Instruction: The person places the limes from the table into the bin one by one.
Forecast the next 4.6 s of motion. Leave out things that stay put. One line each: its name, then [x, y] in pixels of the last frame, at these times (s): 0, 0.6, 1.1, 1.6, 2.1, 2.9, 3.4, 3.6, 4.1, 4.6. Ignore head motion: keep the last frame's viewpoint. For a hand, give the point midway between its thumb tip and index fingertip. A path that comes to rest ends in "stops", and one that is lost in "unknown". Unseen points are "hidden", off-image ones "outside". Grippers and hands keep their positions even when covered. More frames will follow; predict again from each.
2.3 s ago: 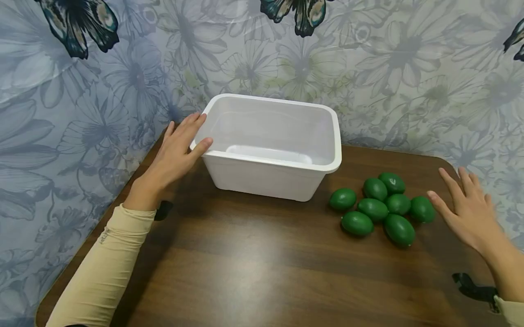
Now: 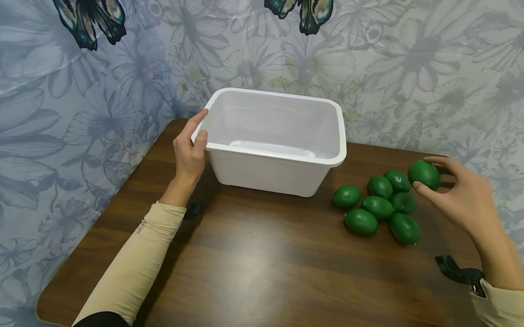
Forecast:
green lime: [424, 175] [381, 154] [352, 141] [326, 147] [286, 147] [231, 147] hidden hidden hidden hidden
right hand: [413, 173] [373, 151] [342, 139] [314, 144] [306, 162] [344, 155] [366, 158] [375, 159] [393, 172] [395, 180]

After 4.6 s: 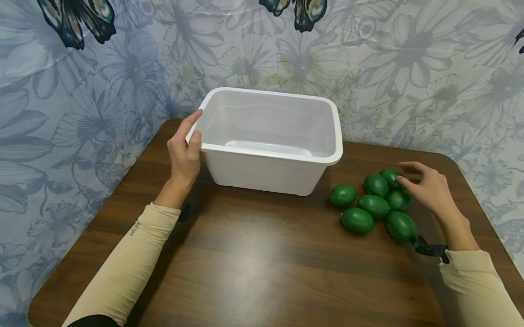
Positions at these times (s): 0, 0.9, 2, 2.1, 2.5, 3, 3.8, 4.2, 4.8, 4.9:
green lime: [391, 179] [402, 177] [370, 138] [367, 135] [351, 125] [324, 130] hidden hidden hidden hidden
right hand: [391, 171] [395, 172] [367, 138] [365, 136] [347, 129] [323, 131] [310, 141] [322, 139] [353, 148] [359, 150]

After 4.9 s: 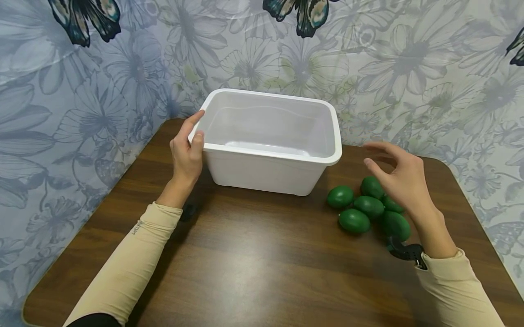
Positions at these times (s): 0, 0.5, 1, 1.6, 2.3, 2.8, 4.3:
green lime: [393, 203] [393, 203] [393, 203] [393, 203] [395, 204] [400, 199] [373, 145]
right hand: [359, 153] [382, 164] [391, 183] [388, 198] [387, 201] [394, 197] [367, 143]

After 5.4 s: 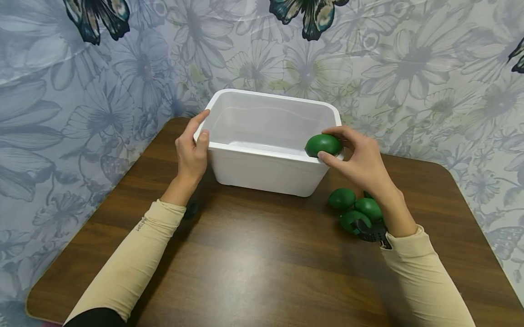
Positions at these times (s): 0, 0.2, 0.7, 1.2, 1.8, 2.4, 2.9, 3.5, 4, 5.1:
green lime: [323, 146] [322, 149] [295, 148] stops
green lime: [396, 228] [396, 228] [396, 228] [396, 228] [396, 228] [397, 227] [400, 225] [404, 191] [388, 165] [335, 138]
right hand: [316, 146] [316, 147] [342, 147] [368, 171] [383, 199] [384, 218] [388, 221] [394, 188] [377, 162] [324, 137]

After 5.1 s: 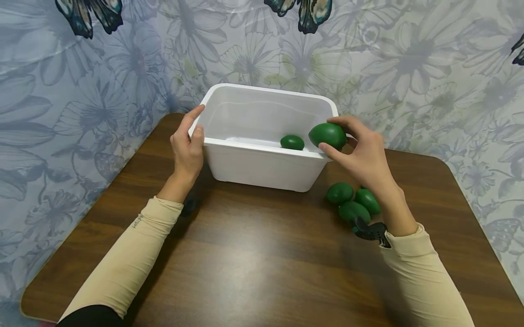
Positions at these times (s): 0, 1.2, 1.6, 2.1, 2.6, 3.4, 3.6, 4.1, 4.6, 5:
green lime: [373, 191] [373, 191] [373, 191] [373, 191] [375, 194] [385, 182] [387, 174] [388, 155] [375, 151] [348, 151]
left hand: [195, 117] [197, 121] [194, 126] [190, 126] [190, 126] [190, 126] [190, 126] [193, 125] [189, 130] [181, 131]
right hand: [318, 135] [355, 149] [365, 161] [371, 176] [369, 186] [380, 173] [381, 166] [380, 148] [368, 143] [342, 143]

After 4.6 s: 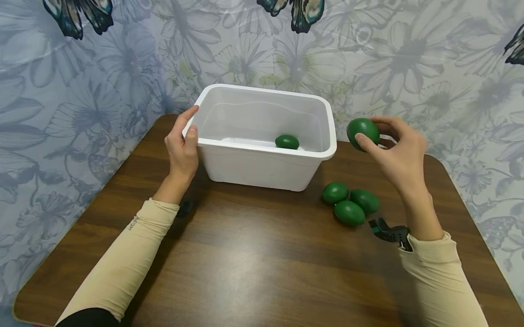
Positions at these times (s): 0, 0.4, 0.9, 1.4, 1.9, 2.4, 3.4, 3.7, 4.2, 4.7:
green lime: [363, 134] [336, 133] [311, 143] hidden hidden hidden hidden hidden hidden hidden
green lime: [364, 201] [364, 201] [364, 201] [364, 201] [364, 201] [364, 201] [360, 205] [366, 199] [372, 176] [361, 142]
left hand: [189, 118] [182, 119] [176, 120] [177, 121] [183, 116] stops
right hand: [357, 129] [332, 127] [313, 136] [327, 147] [343, 157] [351, 178] [351, 200] [357, 193] [364, 169] [355, 136]

